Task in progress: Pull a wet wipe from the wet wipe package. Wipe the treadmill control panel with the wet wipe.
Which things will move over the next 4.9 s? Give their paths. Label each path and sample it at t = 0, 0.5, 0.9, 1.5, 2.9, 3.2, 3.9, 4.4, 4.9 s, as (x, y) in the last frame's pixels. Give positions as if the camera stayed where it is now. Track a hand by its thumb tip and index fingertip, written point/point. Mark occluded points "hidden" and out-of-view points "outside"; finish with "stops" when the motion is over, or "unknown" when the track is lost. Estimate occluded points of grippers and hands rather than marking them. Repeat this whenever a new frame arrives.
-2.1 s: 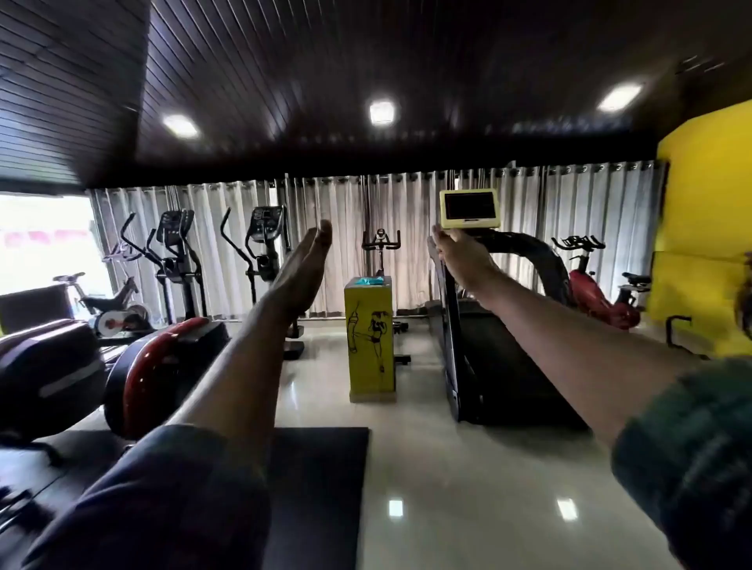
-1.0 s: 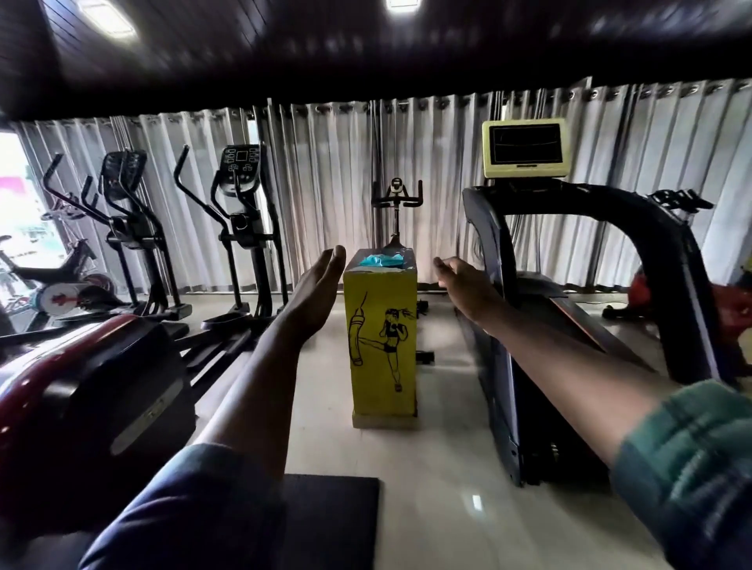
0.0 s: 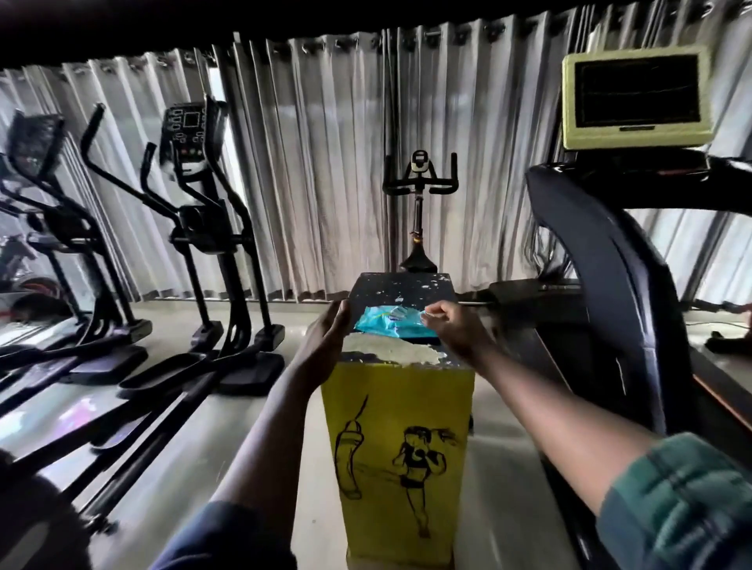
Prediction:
white wet wipe: hidden hidden hidden (392, 309) outside outside outside outside outside
left hand: (353, 304)/(363, 307) (383, 319)/(377, 303) (386, 323)/(379, 308) (384, 329)/(377, 311) outside outside outside outside outside
right hand: (423, 317)/(426, 314) (408, 320)/(404, 315) (392, 312)/(395, 312) (394, 307)/(397, 315) outside outside outside outside outside

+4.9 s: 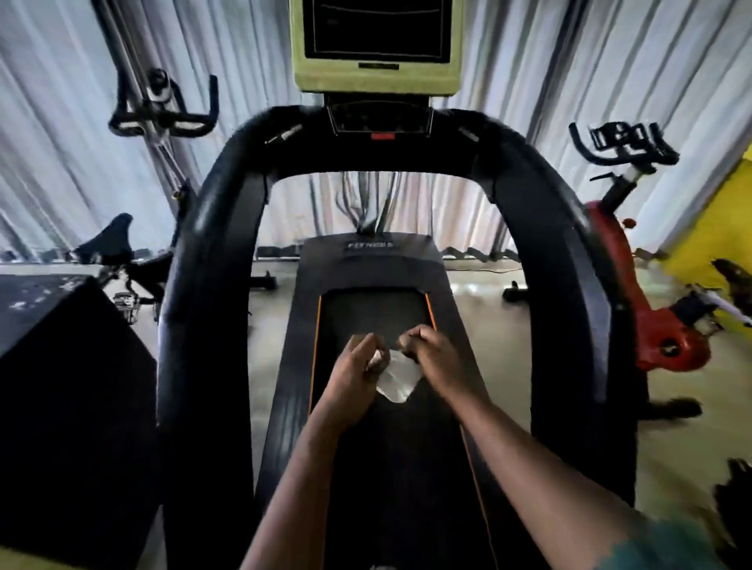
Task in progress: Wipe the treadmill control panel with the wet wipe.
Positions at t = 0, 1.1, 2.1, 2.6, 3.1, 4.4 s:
white wet wipe: (397, 375) (380, 119) (337, 105) (333, 107) (343, 104) (355, 103)
left hand: (380, 359)/(383, 354) (379, 108)/(374, 104) (322, 134)/(319, 123) stops
right hand: (404, 342)/(401, 345) (381, 119)/(385, 125) (341, 115)/(335, 99) (325, 119)/(330, 103) (332, 115)/(342, 101) (343, 113)/(355, 101)

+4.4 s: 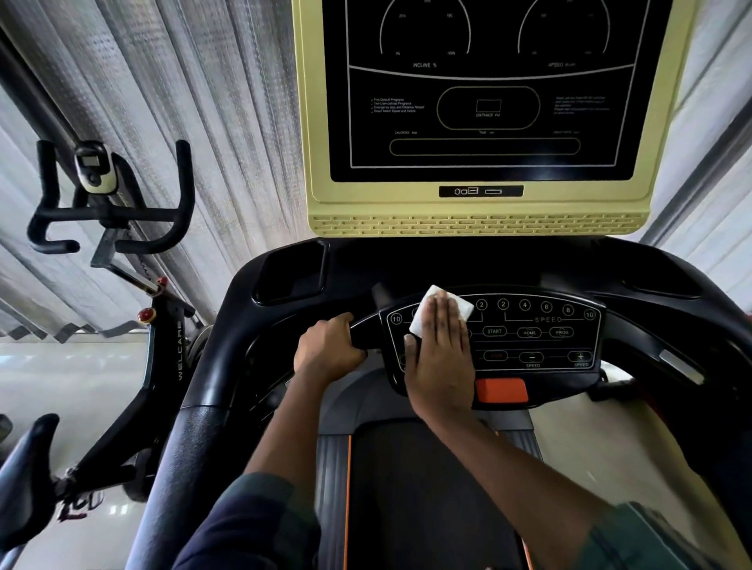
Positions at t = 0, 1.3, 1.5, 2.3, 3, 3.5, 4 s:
white wet wipe: (441, 309) (498, 310) (490, 309) (564, 314) (589, 322) (561, 333) (533, 326)
left hand: (360, 353)/(353, 337) (375, 346)/(369, 329) stops
right hand: (414, 334)/(439, 301) (469, 328)/(498, 301) (464, 332)/(486, 298) (528, 321)/(568, 303) (557, 327)/(594, 313) (526, 342)/(564, 322) (495, 339)/(533, 316)

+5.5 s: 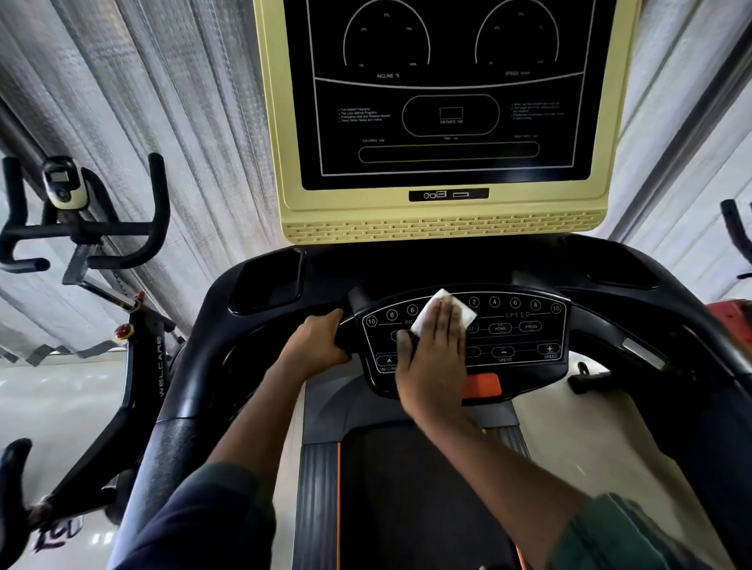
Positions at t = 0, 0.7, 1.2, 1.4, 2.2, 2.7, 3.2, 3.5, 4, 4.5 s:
white wet wipe: (443, 314) (390, 324) (390, 331) (395, 349) (437, 336) (466, 320) (478, 330) (502, 330) (518, 338) (546, 345)
right hand: (406, 331)/(443, 304) (360, 350)/(385, 313) (360, 358)/(388, 322) (366, 379)/(390, 339) (399, 356)/(439, 327) (428, 333)/(470, 312) (435, 340)/(483, 323) (461, 336)/(507, 322) (475, 336)/(524, 330) (509, 344)/(556, 339)

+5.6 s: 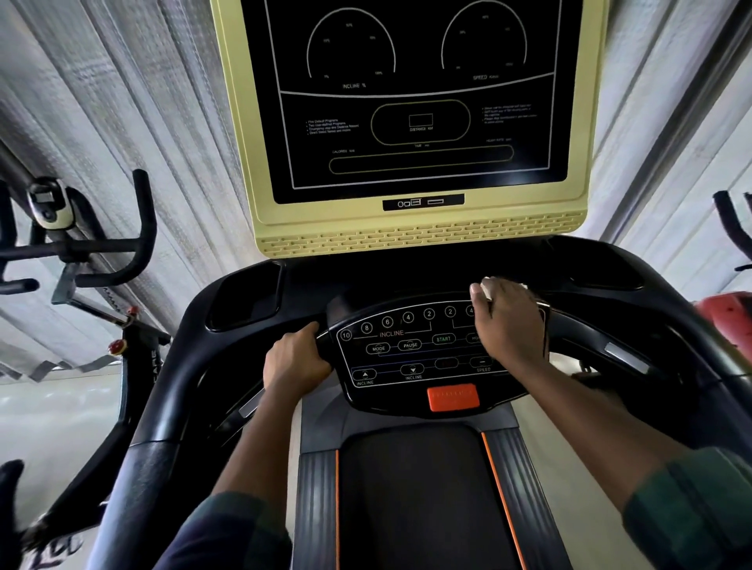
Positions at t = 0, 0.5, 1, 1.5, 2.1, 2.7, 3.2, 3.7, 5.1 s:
white wet wipe: (493, 289) (483, 289) (414, 296) (363, 302) (341, 303) (360, 286) (370, 285) (383, 284) (453, 271)
right hand: (481, 287)/(488, 292) (465, 292)/(477, 291) (401, 302)/(410, 293) (340, 321)/(349, 298) (316, 315)/(323, 309) (331, 298)/(338, 288) (334, 293)/(348, 282) (348, 294)/(362, 283) (434, 271)/(450, 269)

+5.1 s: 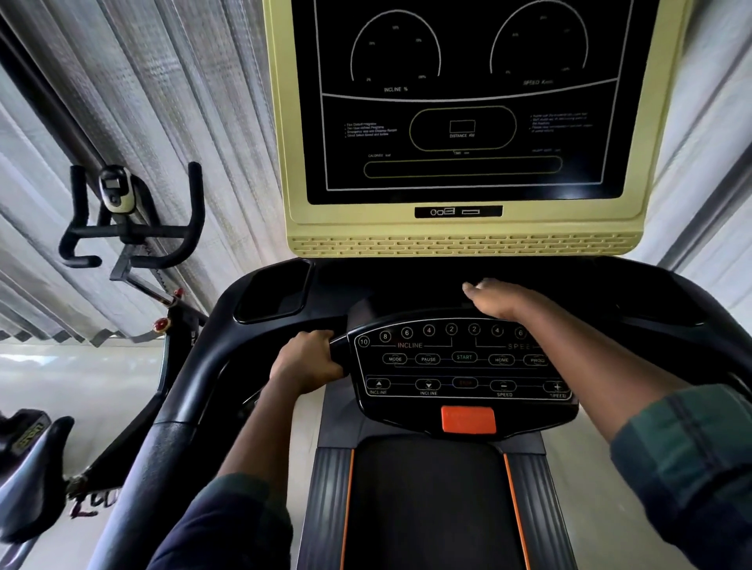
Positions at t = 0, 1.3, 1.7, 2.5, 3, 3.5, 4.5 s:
white wet wipe: (483, 286) (447, 292) (420, 301) (367, 326) (356, 362) (367, 385) (459, 409)
left hand: (344, 369)/(330, 359) (347, 367)/(331, 359) (347, 366)/(329, 358) (333, 390)/(327, 353) (324, 388)/(326, 354) (324, 384)/(325, 360) (326, 381)/(323, 361)
right hand: (462, 284)/(481, 282) (429, 289)/(443, 297) (382, 304)/(408, 301) (339, 355)/(355, 313) (325, 405)/(347, 356) (350, 443)/(364, 397) (408, 406)/(468, 400)

